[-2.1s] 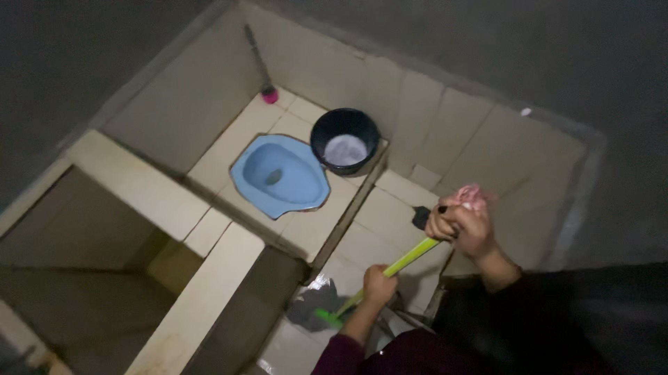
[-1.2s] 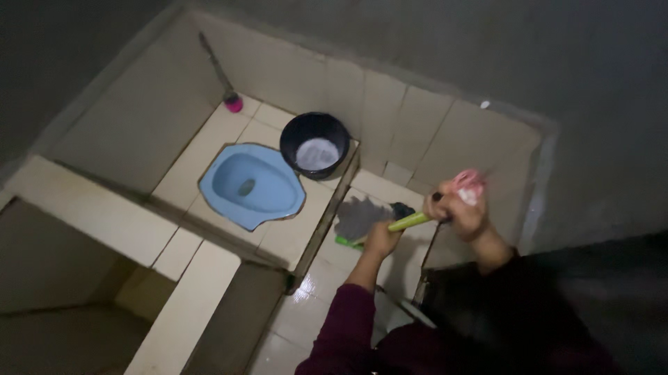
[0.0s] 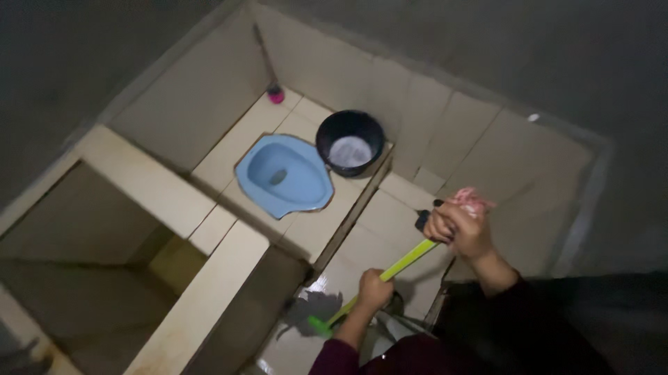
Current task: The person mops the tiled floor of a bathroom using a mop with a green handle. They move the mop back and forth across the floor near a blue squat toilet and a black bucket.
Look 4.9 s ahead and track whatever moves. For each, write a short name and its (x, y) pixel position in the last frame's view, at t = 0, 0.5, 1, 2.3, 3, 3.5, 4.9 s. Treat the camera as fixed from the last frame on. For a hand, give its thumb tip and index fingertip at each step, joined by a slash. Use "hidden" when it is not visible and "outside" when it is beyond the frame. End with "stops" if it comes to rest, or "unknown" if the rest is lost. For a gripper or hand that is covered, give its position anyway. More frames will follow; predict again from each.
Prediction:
mop with green handle: (388, 274) (427, 216) (414, 241) (424, 239) (418, 233) (370, 277) (429, 207)
left hand: (391, 278)/(389, 280) (435, 217)/(430, 218) (417, 246)/(412, 247) (425, 241)/(420, 241) (422, 237)/(416, 239) (373, 278)/(370, 281) (431, 212)/(433, 208)
right hand: (443, 204)/(455, 225) (447, 228)/(455, 230) (485, 190)/(495, 211) (483, 195)/(493, 214) (485, 200)/(491, 218) (424, 217)/(433, 226) (474, 202)/(476, 214)

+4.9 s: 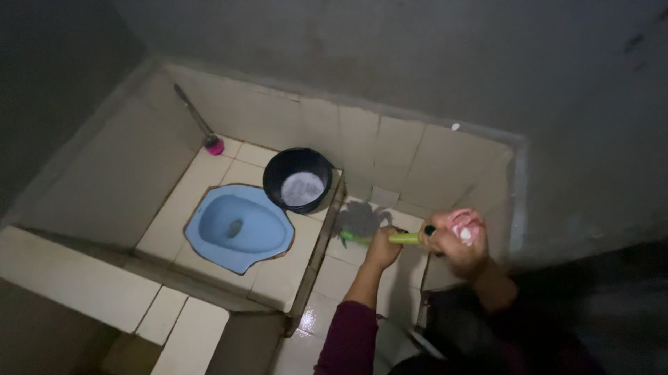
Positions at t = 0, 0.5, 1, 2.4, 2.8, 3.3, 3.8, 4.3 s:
mop with green handle: (397, 239) (366, 301) (327, 360) (378, 276) (338, 339) (326, 348) (387, 272) (387, 263)
left hand: (402, 239)/(404, 234) (373, 303)/(370, 306) (334, 354)/(333, 357) (388, 274)/(382, 278) (347, 331)/(344, 335) (334, 342)/(333, 346) (391, 270)/(390, 272) (397, 259)/(393, 258)
right hand: (434, 233)/(439, 246) (413, 229)/(420, 241) (357, 289)/(375, 298) (427, 226)/(437, 242) (375, 276)/(387, 283) (357, 273)/(364, 290) (422, 264)/(427, 274) (419, 267)/(429, 274)

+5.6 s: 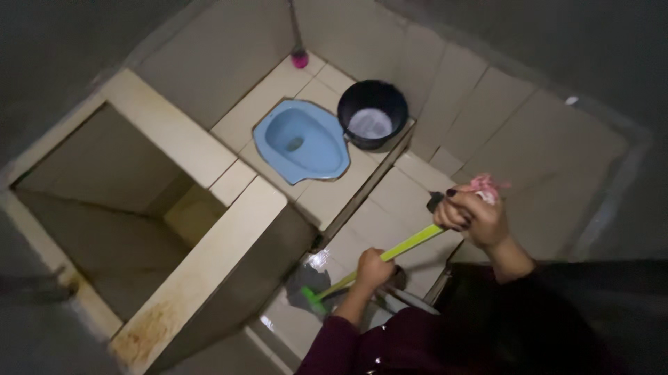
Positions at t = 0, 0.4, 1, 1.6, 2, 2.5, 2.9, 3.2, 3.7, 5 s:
mop with green handle: (388, 255) (455, 205) (441, 206) (357, 268) (311, 300) (344, 262) (379, 238) (355, 272) (288, 334) (273, 362)
left hand: (391, 257)/(387, 261) (460, 209)/(455, 209) (448, 212)/(443, 211) (369, 264)/(368, 264) (330, 288)/(325, 290) (359, 251)/(358, 257) (392, 230)/(391, 234) (366, 263)/(367, 263) (305, 306)/(305, 308) (285, 320)/(293, 322)
right hand: (457, 193)/(469, 219) (507, 198)/(509, 213) (501, 194)/(524, 210) (420, 231)/(430, 239) (345, 273)/(355, 274) (386, 215)/(403, 226) (436, 173)/(453, 183) (404, 224)/(415, 223) (275, 321)/(293, 302) outside/(266, 357)

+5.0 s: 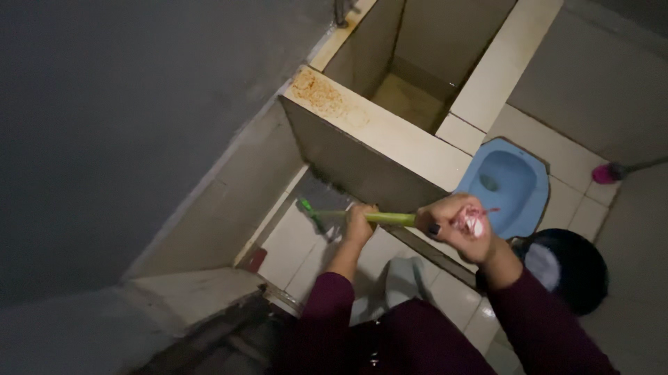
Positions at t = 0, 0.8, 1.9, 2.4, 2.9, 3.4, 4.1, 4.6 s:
mop with green handle: (374, 217) (364, 246) (486, 273) (426, 237) (530, 266) (627, 310) (475, 242) (433, 225)
left hand: (377, 208)/(375, 216) (367, 246)/(362, 249) (471, 277)/(468, 273) (409, 248)/(403, 234) (504, 267)/(502, 261) (591, 320)/(594, 318) (451, 245)/(459, 242) (414, 224)/(409, 222)
right hand: (432, 232)/(456, 233) (430, 239)/(445, 242) (643, 337)/(632, 347) (519, 271)/(515, 272) outside outside (544, 280)/(549, 292) (512, 262)/(512, 274)

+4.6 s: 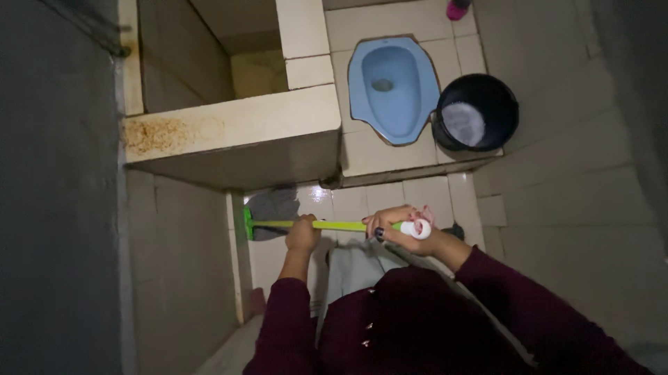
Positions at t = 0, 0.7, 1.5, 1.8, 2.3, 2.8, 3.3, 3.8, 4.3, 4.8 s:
mop with green handle: (320, 225) (407, 209) (457, 219) (402, 217) (350, 219) (408, 205) (476, 209) (407, 218) (338, 217) (386, 203)
left hand: (319, 224)/(315, 223) (399, 210)/(400, 208) (469, 236)/(475, 229) (394, 221)/(395, 214) (348, 224)/(336, 211) (397, 208)/(399, 206) (472, 213)/(473, 204) (402, 226)/(396, 217) (332, 218)/(327, 213) (385, 205)/(383, 199)
right hand: (377, 229)/(386, 238) (482, 198)/(492, 220) (458, 250)/(484, 251) (453, 231)/(464, 236) (413, 222)/(424, 231) (480, 198)/(490, 215) (499, 252)/(499, 241) (439, 235)/(448, 236) (393, 225)/(400, 232) (462, 193)/(471, 214)

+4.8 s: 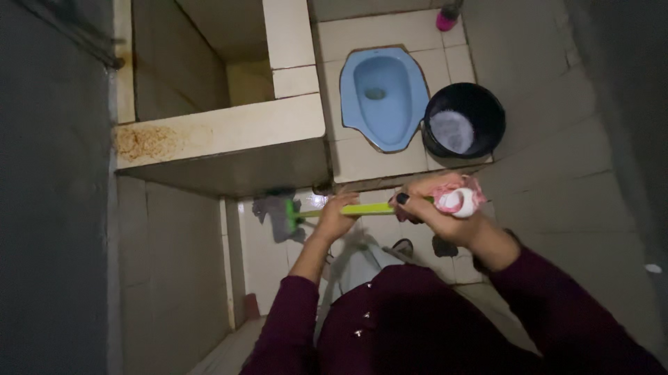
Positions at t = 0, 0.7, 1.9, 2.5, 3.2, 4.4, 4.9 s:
mop with green handle: (351, 210) (453, 196) (332, 210) (425, 204) (342, 220) (474, 201) (377, 214)
left hand: (359, 213)/(357, 207) (453, 208)/(448, 200) (324, 214)/(312, 209) (428, 209)/(424, 207) (338, 226)/(334, 220) (472, 217)/(473, 202) (375, 220)/(375, 210)
right hand: (403, 198)/(414, 218) (512, 162)/(518, 179) (376, 195)/(371, 208) (425, 193)/(435, 205) (370, 219)/(369, 221) (497, 197)/(504, 194) (410, 217)/(424, 223)

